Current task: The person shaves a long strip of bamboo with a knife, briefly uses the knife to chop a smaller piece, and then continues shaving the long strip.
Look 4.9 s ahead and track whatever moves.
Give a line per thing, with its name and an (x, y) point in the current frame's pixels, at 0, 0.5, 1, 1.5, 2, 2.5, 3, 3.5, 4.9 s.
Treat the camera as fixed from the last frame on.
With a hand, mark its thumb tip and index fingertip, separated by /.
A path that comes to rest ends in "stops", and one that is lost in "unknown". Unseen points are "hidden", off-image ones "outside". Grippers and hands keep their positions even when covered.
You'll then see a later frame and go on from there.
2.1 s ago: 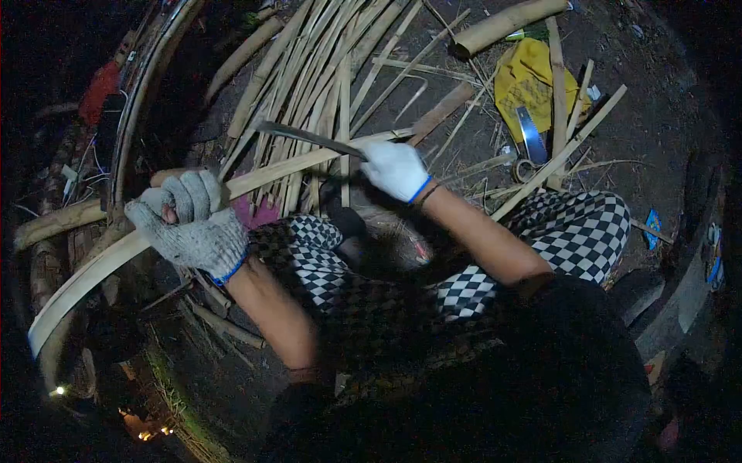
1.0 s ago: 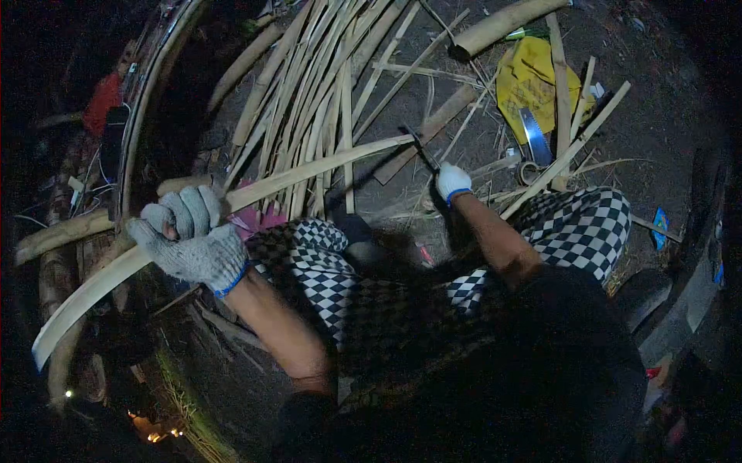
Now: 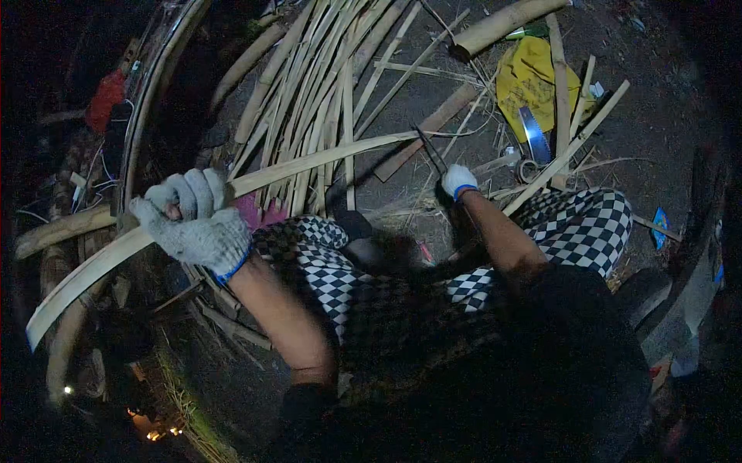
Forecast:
long bamboo strip: (243, 185) (190, 228) (206, 233) (210, 237) (216, 235) (207, 242) (264, 202) (254, 198) (255, 180)
large knife with dark handle: (434, 154) (268, 155) (281, 179) (304, 170) (289, 178) (354, 153) (340, 157) (363, 154) (421, 150)
left hand: (131, 198)/(172, 219) (169, 210)/(209, 207) (177, 264)/(214, 219) (186, 225)/(222, 227) (190, 233)/(233, 229) (176, 267)/(223, 236) (173, 256)/(219, 234) (159, 260)/(203, 235) (155, 229)/(197, 209)
right hand: (442, 173)/(447, 175) (327, 197)/(335, 190) (331, 215)/(338, 208) (348, 205)/(356, 201) (342, 205)/(348, 195) (380, 181)/(387, 181) (371, 182)/(377, 177) (390, 173)/(394, 171) (430, 167)/(433, 169)

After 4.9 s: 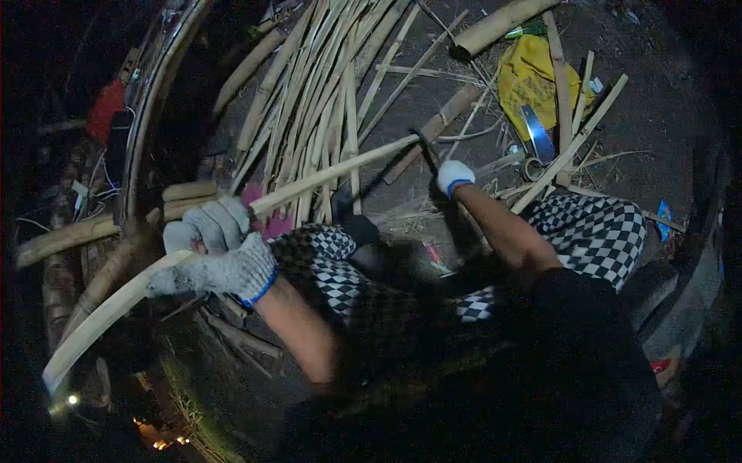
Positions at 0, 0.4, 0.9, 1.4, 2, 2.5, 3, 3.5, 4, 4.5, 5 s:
long bamboo strip: (262, 206) (252, 192) (245, 186) (246, 186) (174, 278) (189, 307) (181, 317) (184, 312) (258, 215) (247, 210) (247, 205)
large knife with dark handle: (430, 153) (404, 143) (408, 143) (426, 145) (276, 202) (302, 214) (320, 194) (308, 195) (376, 152) (391, 141) (410, 137)
left hand: (151, 272)/(197, 244) (135, 265)/(184, 237) (130, 251)/(175, 228) (131, 246)/(183, 225) (186, 249)/(221, 250) (236, 283)/(211, 268) (185, 308)/(224, 290) (182, 298)/(226, 279) (166, 270)/(207, 256) (145, 274)/(191, 255) (143, 269)/(188, 247)
right hand: (440, 171)/(443, 173) (417, 160)/(422, 161) (428, 164)/(432, 164) (436, 164)/(439, 164) (338, 238)/(355, 234) (346, 253)/(361, 246) (359, 232)/(369, 228) (366, 224)/(375, 218) (404, 179)/(412, 180) (414, 161)/(418, 162) (429, 156)/(435, 159)

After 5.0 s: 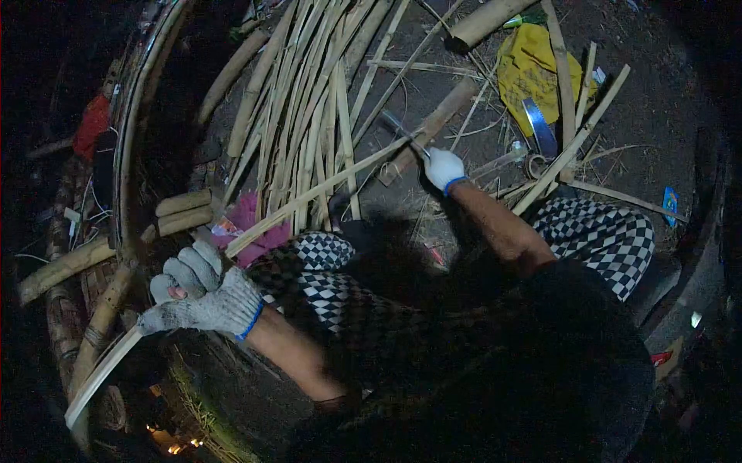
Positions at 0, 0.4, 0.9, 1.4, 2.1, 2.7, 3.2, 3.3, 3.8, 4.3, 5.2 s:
long bamboo strip: (239, 244) (231, 256) (185, 359) (202, 363) (169, 371) (251, 290) (235, 268) (233, 264) (252, 240) (244, 270) (243, 242)
large knife with dark handle: (408, 138) (424, 140) (270, 226) (319, 211) (283, 247) (327, 190) (406, 161) (398, 163) (408, 156) (400, 157) (375, 154)
left hand: (141, 325)/(183, 299) (135, 329)/(171, 287) (178, 332)/(217, 321) (207, 337)/(238, 325) (159, 344)/(204, 336) (152, 325)/(194, 314) (135, 310)/(174, 300) (134, 308)/(174, 296) (146, 278)/(186, 270) (127, 339)/(165, 328) (127, 323)/(170, 309)
right hand: (430, 158)/(435, 159) (430, 172)/(435, 170) (353, 278)/(365, 267) (363, 259)/(379, 254) (357, 284)/(367, 271) (373, 230)/(379, 221) (414, 185)/(417, 187) (410, 182)/(415, 184) (419, 180)/(424, 180) (415, 179)/(422, 181) (404, 176)/(409, 177)

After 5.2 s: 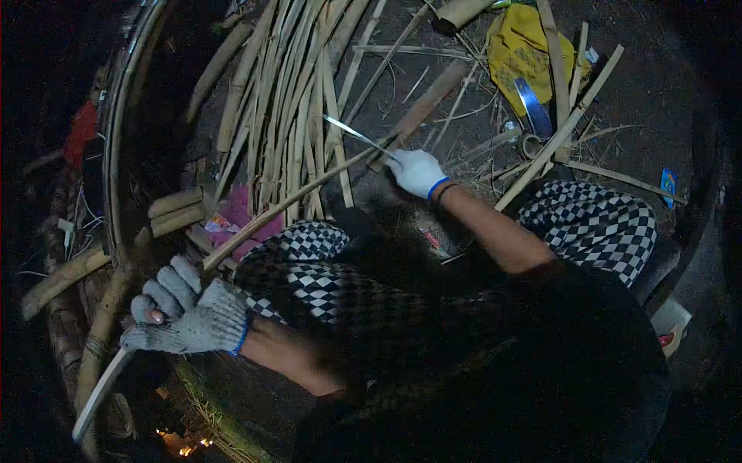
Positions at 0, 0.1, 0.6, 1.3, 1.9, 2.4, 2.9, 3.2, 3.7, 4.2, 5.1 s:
long bamboo strip: (230, 245) (229, 247) (226, 251) (223, 256) (230, 250) (233, 249) (230, 251) (202, 282) (165, 343) (171, 351) (227, 344)
large knife with dark handle: (365, 140) (372, 142) (359, 154) (372, 147) (401, 135) (397, 140) (413, 146) (407, 140) (275, 243) (280, 227) (283, 241)
left hand: (123, 341)/(162, 323) (123, 339)/(161, 323) (129, 334)/(166, 326) (135, 327)/(171, 322) (127, 327)/(165, 317) (129, 314)/(163, 312) (125, 315)/(161, 307) (146, 360)/(148, 307) (178, 333)/(182, 301) (188, 342)/(195, 319) (162, 380)/(179, 366)
right hand: (397, 161)/(401, 162) (395, 159)/(398, 160) (389, 167)/(393, 166) (394, 164)/(402, 168) (411, 154)/(417, 156) (405, 155)/(412, 159) (428, 164)/(437, 168) (421, 159)/(427, 155) (345, 289)/(351, 266) (327, 264)/(341, 255) (345, 283)/(358, 271)

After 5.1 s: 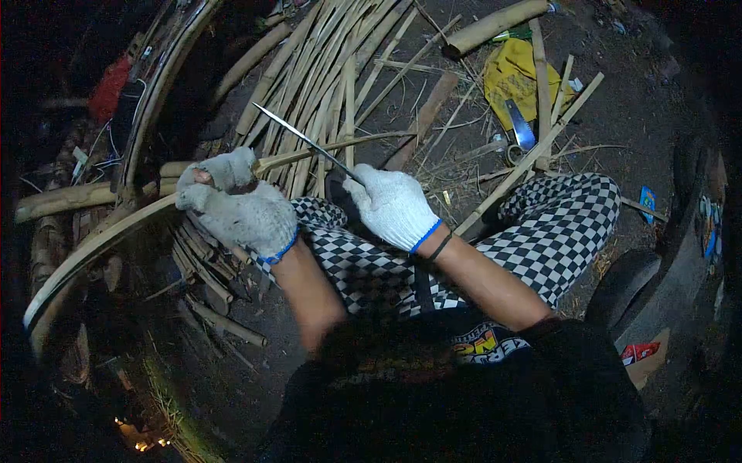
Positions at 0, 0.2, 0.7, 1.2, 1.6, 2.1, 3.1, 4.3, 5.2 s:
long bamboo strip: (262, 164) (272, 158) (186, 165) (181, 176) (185, 180) (260, 153) (246, 161) (257, 143) (260, 160)
large knife with dark handle: (313, 144) (319, 143) (296, 136) (327, 130) (324, 131) (351, 131) (347, 136) (370, 133) (404, 141)
left hand: (185, 181)/(208, 177) (197, 167)/(220, 165) (195, 158)/(221, 149) (192, 162)/(213, 157) (193, 173)/(219, 164) (186, 167)/(206, 163) (172, 174)/(190, 176) (165, 155)/(190, 152) (162, 173)/(180, 169)
right hand: (352, 184)/(362, 183) (358, 181)/(366, 183) (347, 169)/(357, 169) (352, 162)/(360, 163) (361, 165)/(370, 166) (368, 153)/(378, 157) (378, 153)/(385, 156) (399, 152)/(403, 152) (425, 157)/(429, 161)

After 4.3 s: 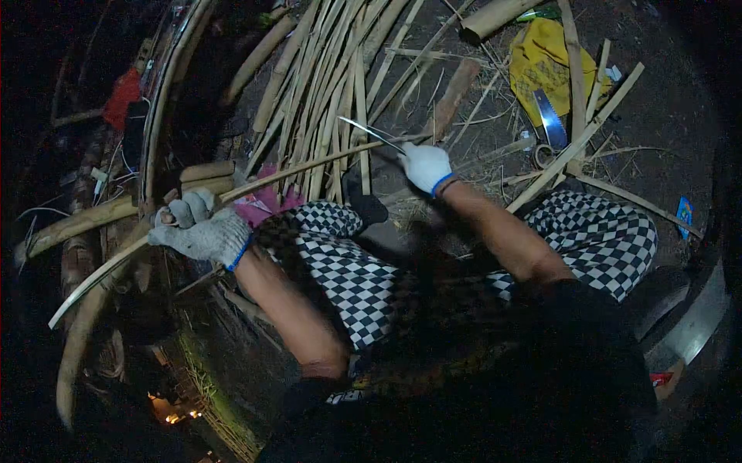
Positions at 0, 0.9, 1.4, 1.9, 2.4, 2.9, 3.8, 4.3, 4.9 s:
long bamboo strip: (234, 193) (252, 192) (256, 193) (253, 190) (245, 194) (235, 197) (227, 212) (237, 166) (231, 109)
large knife with dark handle: (379, 138) (422, 139) (305, 173) (437, 124) (407, 138) (384, 144) (268, 202) (399, 94) (121, 16)
left hand: (148, 227)/(170, 219) (156, 230)/(172, 221) (161, 227)/(175, 220) (164, 214)/(179, 217) (168, 212)/(181, 221) (163, 218)/(177, 218) (158, 244)/(178, 233) (174, 306)/(181, 291) (262, 184)/(283, 189)
right hand: (412, 158)/(417, 157) (445, 157)/(450, 160) (358, 187)/(365, 184) (440, 140)/(439, 150) (413, 148)/(409, 160) (365, 174)/(363, 172) (304, 221)/(302, 228) (367, 95)/(372, 93) (97, 122)/(158, 87)

